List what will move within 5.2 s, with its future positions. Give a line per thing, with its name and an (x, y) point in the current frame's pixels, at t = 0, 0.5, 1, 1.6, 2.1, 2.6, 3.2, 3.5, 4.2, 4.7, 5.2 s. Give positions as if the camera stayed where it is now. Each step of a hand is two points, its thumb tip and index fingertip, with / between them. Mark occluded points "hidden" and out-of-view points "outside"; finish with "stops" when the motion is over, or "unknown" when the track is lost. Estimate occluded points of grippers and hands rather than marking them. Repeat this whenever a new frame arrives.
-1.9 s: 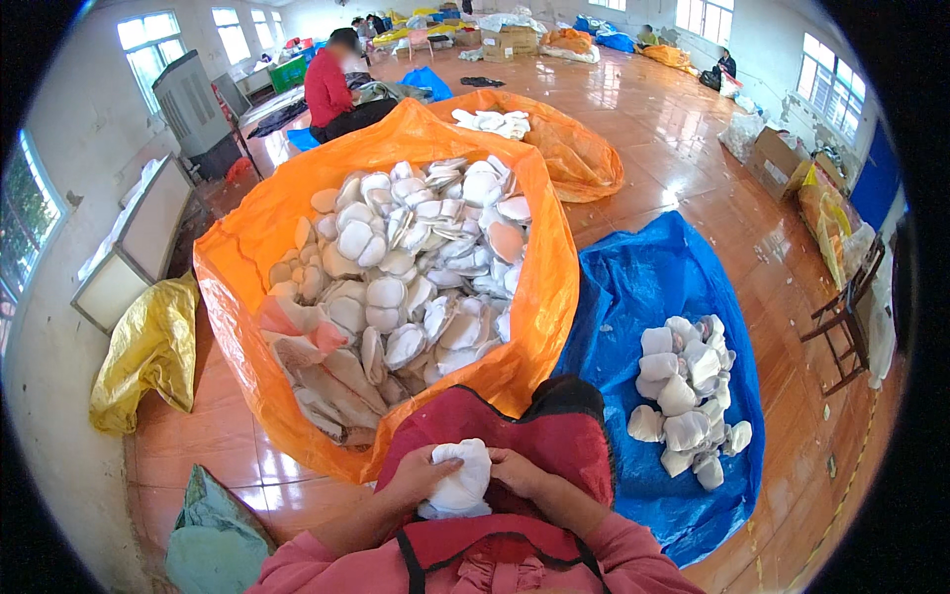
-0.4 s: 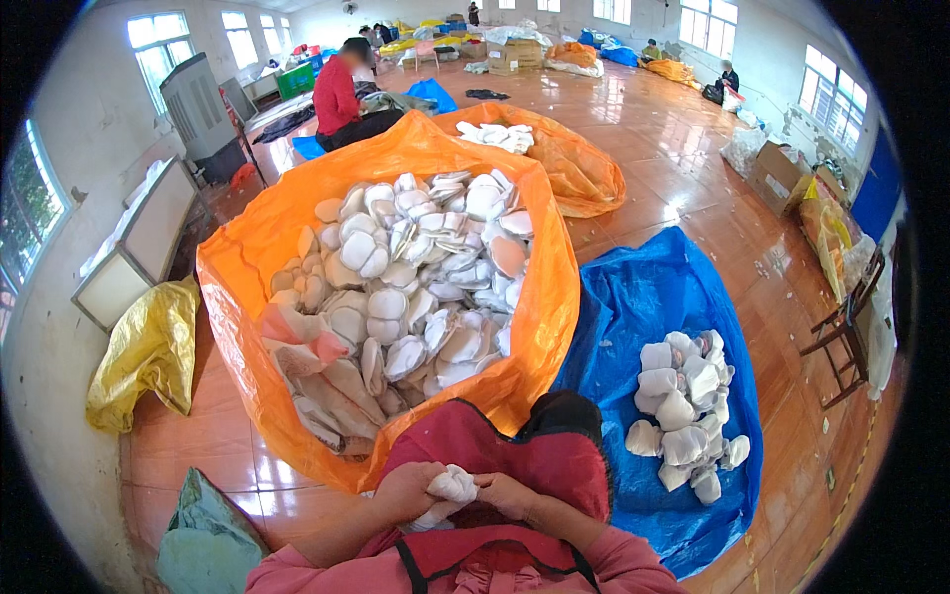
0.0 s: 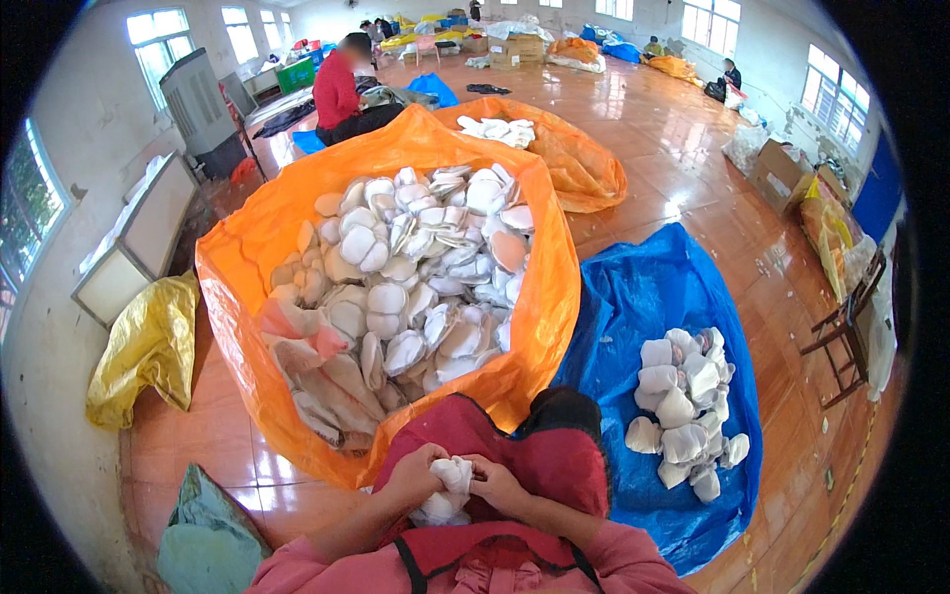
white plush doll with gray head: (447, 490) (492, 484) (480, 469) (498, 475) (489, 476) (497, 482) (474, 486) (463, 477) (454, 460) (460, 463) (468, 470)
left hand: (449, 483)/(444, 462) (488, 486)/(474, 459) (480, 467)/(469, 444) (500, 488)/(479, 453) (486, 476)/(476, 454) (499, 486)/(492, 465) (468, 473)/(472, 461) (456, 460)/(458, 448) (452, 464)/(453, 448) (444, 469)/(458, 454) (445, 474)/(461, 456)
right hand: (460, 483)/(454, 463) (506, 452)/(500, 448) (490, 459)/(486, 437) (497, 458)/(508, 449) (490, 462)/(495, 447) (501, 459)/(505, 450) (503, 460)/(512, 457) (495, 465)/(501, 462) (503, 461)/(503, 457) (481, 468)/(478, 467) (494, 458)/(489, 464)

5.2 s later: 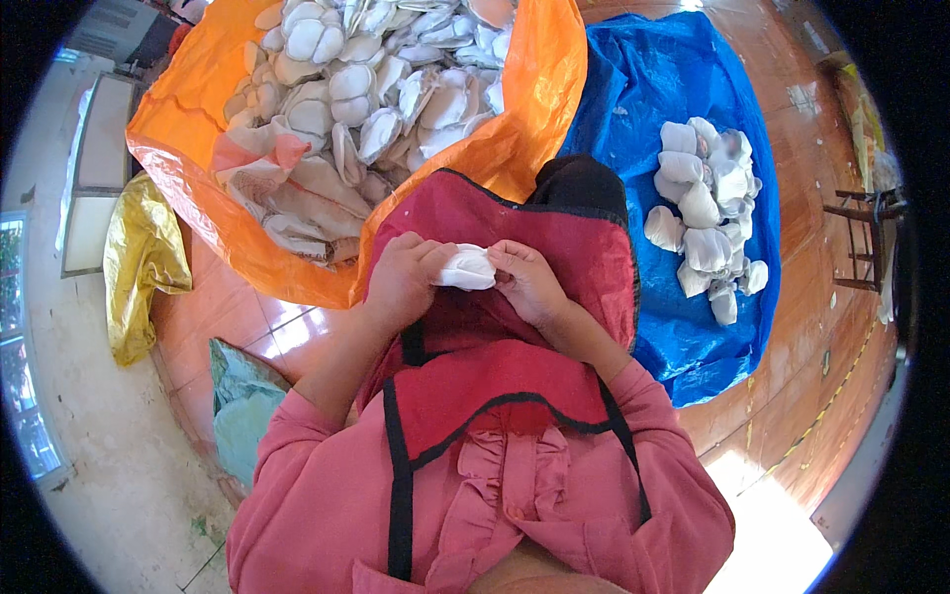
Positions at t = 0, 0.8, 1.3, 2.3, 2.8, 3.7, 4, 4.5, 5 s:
white plush doll with gray head: (463, 267) (447, 253) (444, 247) (455, 260) (474, 294) (476, 289) (460, 275) (455, 285) (470, 276)
left hand: (437, 274)/(453, 250) (465, 277)/(473, 257) (443, 268)/(447, 257) (462, 255)/(448, 239) (473, 272)/(468, 253) (470, 267)/(480, 258) (446, 255)/(451, 242) (453, 281)/(453, 246) (469, 268)/(451, 239)
right hand: (494, 249)/(489, 257) (495, 239)/(492, 253) (493, 240)/(495, 252) (489, 258)/(487, 244) (483, 262)/(491, 256) (494, 261)/(515, 251) (504, 239)/(510, 222) (466, 288)/(459, 250) (494, 259)/(485, 245)

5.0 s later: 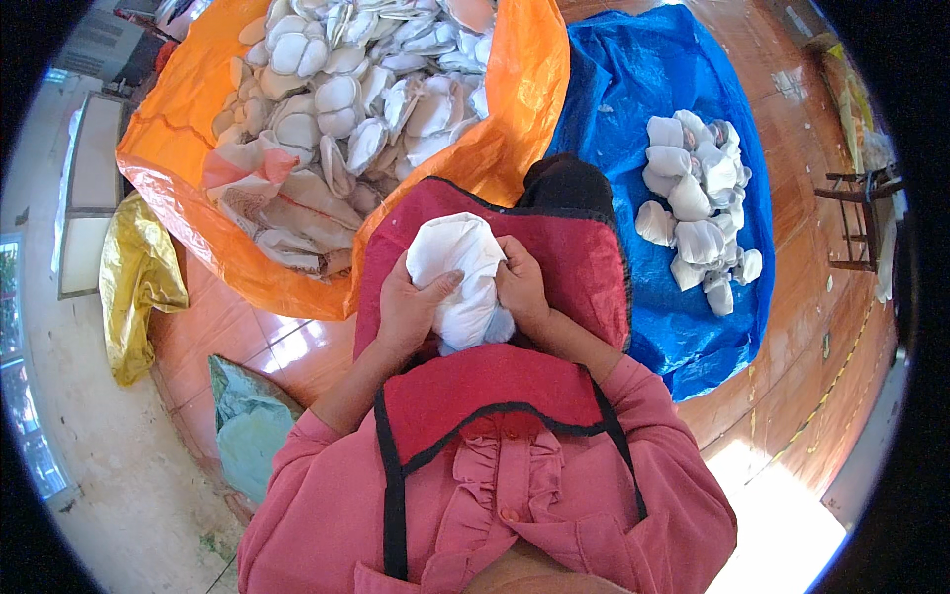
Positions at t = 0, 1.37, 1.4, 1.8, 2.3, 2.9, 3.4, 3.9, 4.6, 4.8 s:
white plush doll with gray head: (462, 282) (452, 283) (452, 282) (464, 282) (495, 286) (470, 277) (490, 278) (487, 273) (435, 242) (424, 222)
left hand: (460, 274)/(441, 246) (438, 264)/(435, 250) (435, 262)/(431, 250) (451, 267)/(433, 252) (505, 308)/(473, 283) (456, 255)/(450, 257) (494, 273)/(475, 265) (482, 271)/(473, 258) (412, 218)/(414, 206) (401, 213)/(413, 202)
right hand: (485, 263)/(475, 250) (472, 266)/(463, 231) (471, 268)/(461, 230) (470, 275)/(456, 240) (498, 253)/(487, 240) (473, 260)/(461, 236) (489, 256)/(478, 247) (499, 241)/(493, 227) (479, 260)/(468, 222) (476, 268)/(498, 201)

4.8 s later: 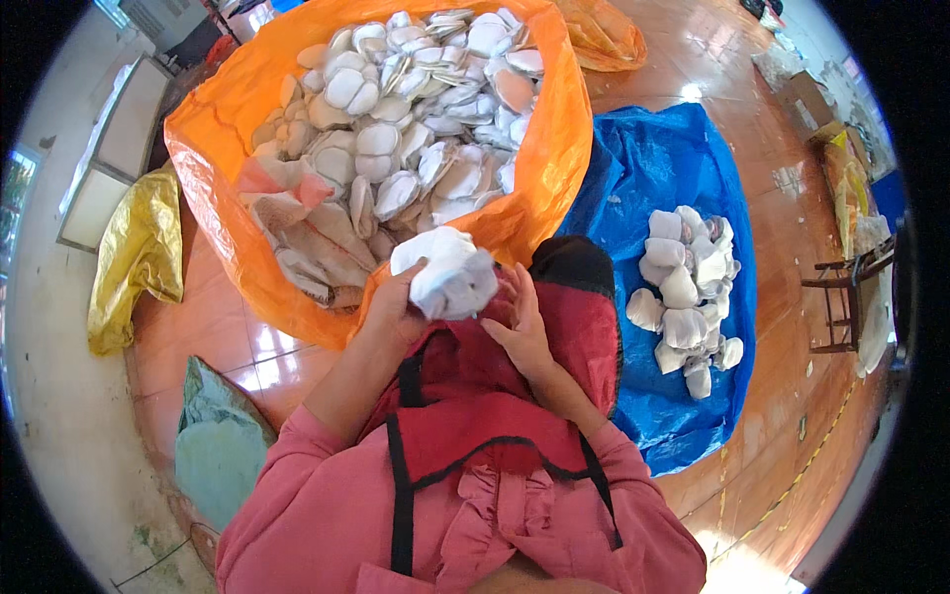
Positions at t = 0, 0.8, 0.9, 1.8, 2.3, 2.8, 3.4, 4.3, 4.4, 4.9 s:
white plush doll with gray head: (445, 273) (479, 321) (472, 320) (464, 330) (465, 328) (474, 334) (445, 290) (460, 283) stops
left hand: (427, 261)/(437, 254) (472, 301)/(470, 292) (468, 301)/(466, 292) (466, 313)/(445, 292) (464, 336)/(468, 309) (475, 344)/(470, 328) (412, 265)/(424, 267) (427, 263)/(442, 266) (429, 265)/(441, 268) (425, 274)/(437, 274)
right hand: (485, 322)/(513, 266) (485, 317)/(481, 297) (483, 316)/(482, 294) (479, 327)/(472, 312) (482, 329)/(472, 318) (500, 297)/(485, 285) (488, 302)/(482, 287) (500, 298)/(487, 294) (499, 299)/(487, 294) (500, 298)/(502, 293)

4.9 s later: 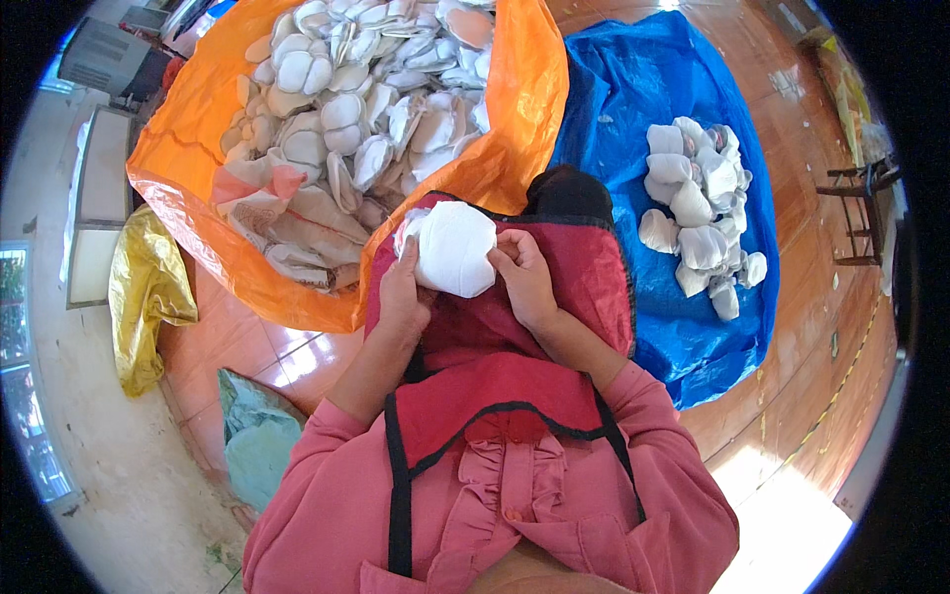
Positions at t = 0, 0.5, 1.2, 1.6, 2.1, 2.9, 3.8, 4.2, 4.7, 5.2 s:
white plush doll with gray head: (450, 248) (444, 243) (443, 258) (408, 239) (432, 247) (433, 258) (433, 257) (434, 252) (450, 251) (465, 252)
left hand: (408, 239)/(424, 235) (405, 241)/(414, 234) (412, 253)/(424, 246) (369, 239)/(380, 231) (400, 249)/(405, 240) (397, 250)/(412, 242) (392, 247)/(404, 241) (388, 238)/(406, 224) (435, 252)/(427, 249) (457, 264)/(443, 249)
right hand: (491, 249)/(493, 243) (494, 251)/(489, 244) (475, 277)/(469, 273) (488, 264)/(486, 262) (483, 266)/(478, 255) (476, 280)/(471, 279) (481, 274)/(474, 275) (486, 271)/(482, 272) (478, 267)/(476, 238) (486, 266)/(490, 237)

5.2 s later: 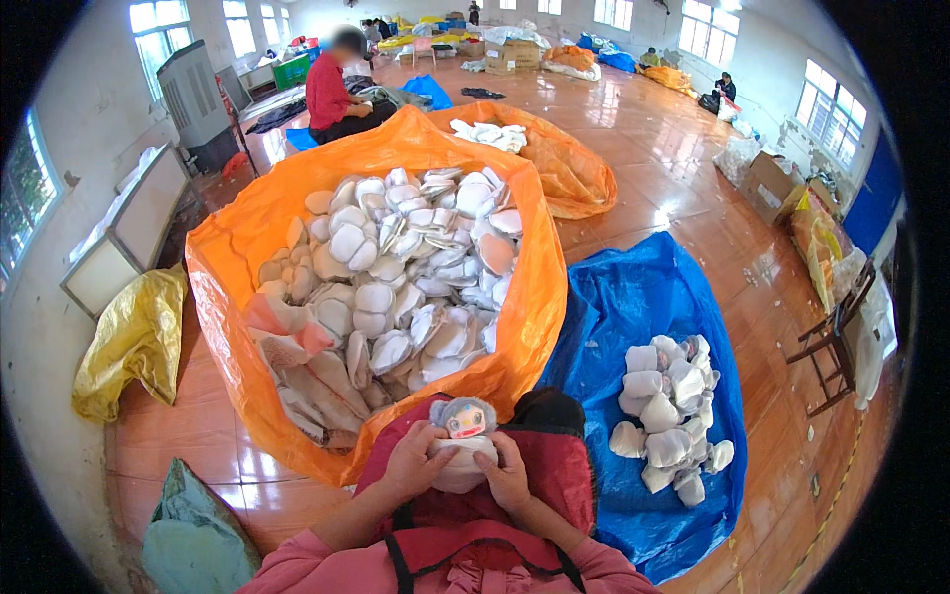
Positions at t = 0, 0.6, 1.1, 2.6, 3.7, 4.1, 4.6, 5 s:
white plush doll with gray head: (462, 444) (454, 458) (456, 462) (467, 455) (468, 464) (461, 456) (459, 438) (464, 447)
left hand: (455, 451)/(445, 438) (451, 450)/(439, 440) (452, 452)/(438, 437) (470, 465)/(462, 445) (446, 453)/(451, 433) (439, 464)/(435, 440) (425, 448)/(443, 441) (440, 439)/(455, 436)
right hand: (475, 458)/(483, 436) (466, 462)/(469, 448) (471, 459)/(473, 457) (493, 443)/(480, 434) (498, 449)/(508, 427) (497, 446)/(512, 428) (499, 435)/(507, 421) (493, 440)/(488, 430)

